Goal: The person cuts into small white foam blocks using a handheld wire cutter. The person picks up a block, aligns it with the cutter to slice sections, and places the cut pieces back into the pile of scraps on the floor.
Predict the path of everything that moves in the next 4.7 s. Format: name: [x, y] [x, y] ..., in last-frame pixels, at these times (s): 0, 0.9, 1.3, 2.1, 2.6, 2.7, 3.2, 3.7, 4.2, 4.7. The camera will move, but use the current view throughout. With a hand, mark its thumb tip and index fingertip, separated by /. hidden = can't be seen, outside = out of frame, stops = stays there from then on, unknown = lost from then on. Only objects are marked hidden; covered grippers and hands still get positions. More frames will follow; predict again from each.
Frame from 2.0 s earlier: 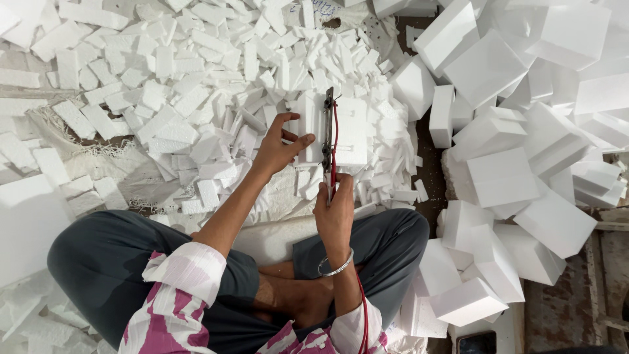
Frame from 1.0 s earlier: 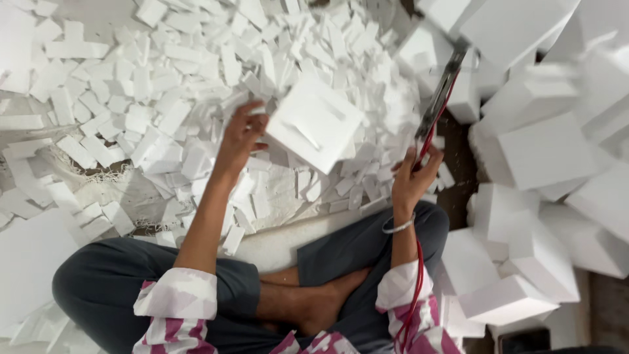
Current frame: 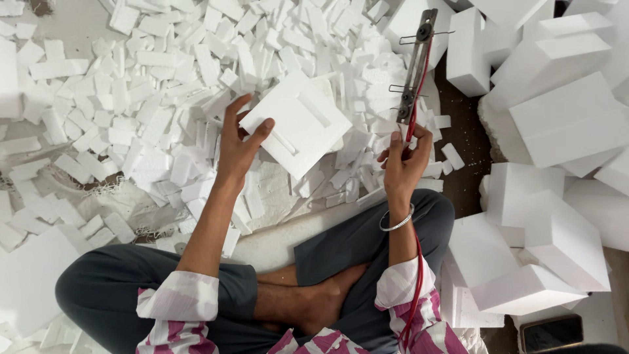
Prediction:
handheld wire cutter with red cable: [416, 74] [344, 98] [327, 107] [308, 116] [294, 120] [290, 121] [278, 126] [283, 117] [425, 73] [433, 71]
square white foam block: [296, 124] [291, 116] [290, 117] [290, 116] [290, 115] [290, 116] [290, 114] [290, 115] [280, 125] hidden
left hand: [272, 124]/[254, 101] [267, 124]/[243, 93] [266, 124]/[242, 93] unknown
right hand: [396, 133]/[406, 128] [358, 160]/[367, 151] [343, 161]/[353, 152] [325, 169]/[334, 158] [311, 175]/[322, 161] [309, 175]/[319, 162] [301, 181]/[309, 168] [307, 181]/[315, 170] [409, 132]/[418, 129] [413, 127]/[419, 129]

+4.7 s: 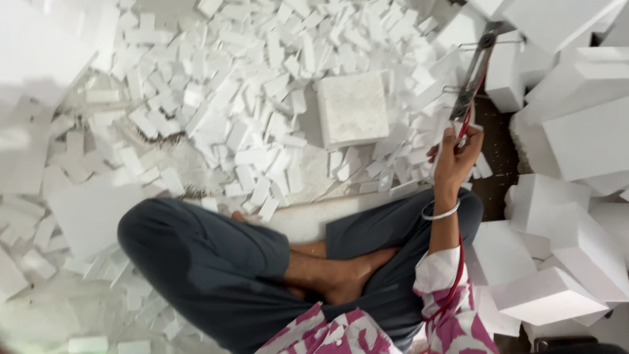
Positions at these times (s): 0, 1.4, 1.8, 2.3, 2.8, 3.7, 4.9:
handheld wire cutter with red cable: [476, 77] [490, 85] [481, 86] [485, 84] [485, 89] [485, 74] [455, 78]
square white foam block: [586, 252] [586, 252] [586, 252] [607, 248] outside [353, 92] [358, 102]
left hand: [217, 202]/[164, 180] [386, 223]/[387, 200] [605, 314]/outside [561, 257]/[617, 244] [584, 233]/[619, 201] [347, 143]/[330, 119] [357, 141]/[339, 120]
right hand: [451, 127]/[456, 130] [461, 130]/[464, 133] [453, 126]/[458, 130] [453, 126]/[462, 131] [455, 128]/[460, 133] [460, 120]/[464, 124] [441, 141]/[447, 136]

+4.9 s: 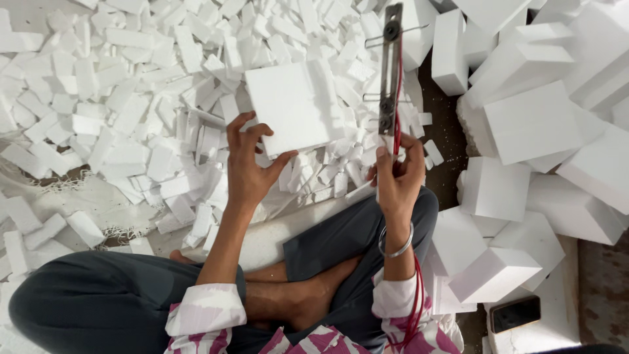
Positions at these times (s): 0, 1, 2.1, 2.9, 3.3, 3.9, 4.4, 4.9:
handheld wire cutter with red cable: [390, 77] [326, 109] [294, 112] [288, 111] [411, 66] [403, 68] [390, 70] [324, 107]
left hand: [295, 153]/[270, 133] [300, 151]/[271, 128] [297, 151]/[266, 120] [293, 150]/[267, 120] [260, 146]/[234, 102] [246, 110]/[227, 100] [250, 135]/[225, 111] [267, 146]/[245, 128]
right hand: [382, 148]/[388, 140] [334, 166]/[341, 158] [303, 172]/[313, 163] [298, 173]/[307, 164] [383, 147]/[394, 141] [386, 129]/[395, 126] [376, 137]/[385, 132] [332, 172]/[341, 161]

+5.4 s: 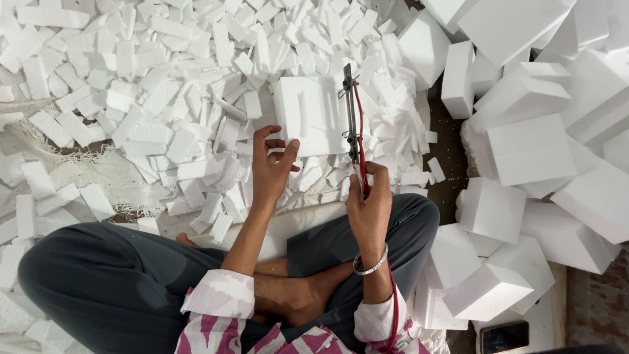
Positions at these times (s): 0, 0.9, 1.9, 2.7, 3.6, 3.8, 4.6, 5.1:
handheld wire cutter with red cable: [352, 118] [327, 119] [303, 121] [426, 100] [394, 100] [401, 96] [401, 101] [410, 89]
square white foam block: [314, 116] [317, 115] [317, 114] [286, 146] hidden hidden hidden hidden
square white foam block: [487, 292] [487, 292] [487, 292] [487, 292] [487, 292] [484, 284] [275, 122] [301, 106]
left hand: [296, 142]/[279, 129] [300, 144]/[282, 121] [299, 142]/[283, 122] [248, 157]/[238, 133] [497, 289]/[504, 252] [479, 294]/[479, 266] [245, 148]/[232, 134] [275, 129]/[259, 122]
right hand: [353, 175]/[364, 166] [328, 177]/[338, 168] [308, 179]/[316, 170] [404, 149]/[409, 148] [375, 145]/[383, 143] [378, 141]/[386, 139] [382, 147]/[388, 145] [387, 141]/[394, 140]

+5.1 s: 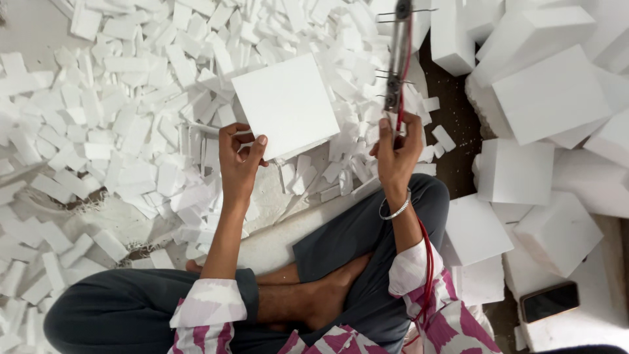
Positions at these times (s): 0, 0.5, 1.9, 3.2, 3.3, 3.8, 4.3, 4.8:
handheld wire cutter with red cable: [398, 59] [415, 48] [385, 60] [307, 100] [299, 102] [283, 107] [268, 112] [264, 113]
right hand: [384, 121]/[393, 118] [394, 122]/[403, 114] [378, 133]/[385, 124] [320, 160]/[331, 149] [315, 161]/[326, 152] [293, 172]/[307, 154] [286, 173]/[296, 161] [284, 171]/[293, 161]

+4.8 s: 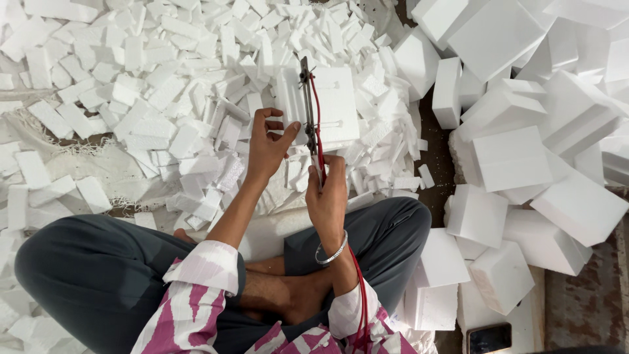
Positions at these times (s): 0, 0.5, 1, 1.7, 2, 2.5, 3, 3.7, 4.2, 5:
handheld wire cutter with red cable: [310, 110] [419, 86] [428, 98] [424, 100] [423, 98] [393, 98] [346, 108] [333, 111] [319, 114] [299, 116]
square white foam block: [318, 106] [310, 139] [308, 157] [306, 98] [305, 113] [303, 112] [303, 116] [304, 112] [307, 112] [312, 111]
left hand: [298, 125]/[280, 116] [284, 120]/[279, 108] [283, 131]/[261, 104] [280, 119]/[250, 92] [277, 117]/[245, 93] [280, 120]/[260, 98] [282, 121]/[264, 99] stops
right hand: [313, 166]/[322, 159] [387, 152]/[396, 146] [401, 148]/[407, 147] [397, 149]/[403, 148] [396, 149]/[402, 148] [384, 157]/[390, 154] [353, 164]/[362, 155] [339, 166]/[350, 159] [327, 169]/[338, 161] [310, 175]/[321, 165]

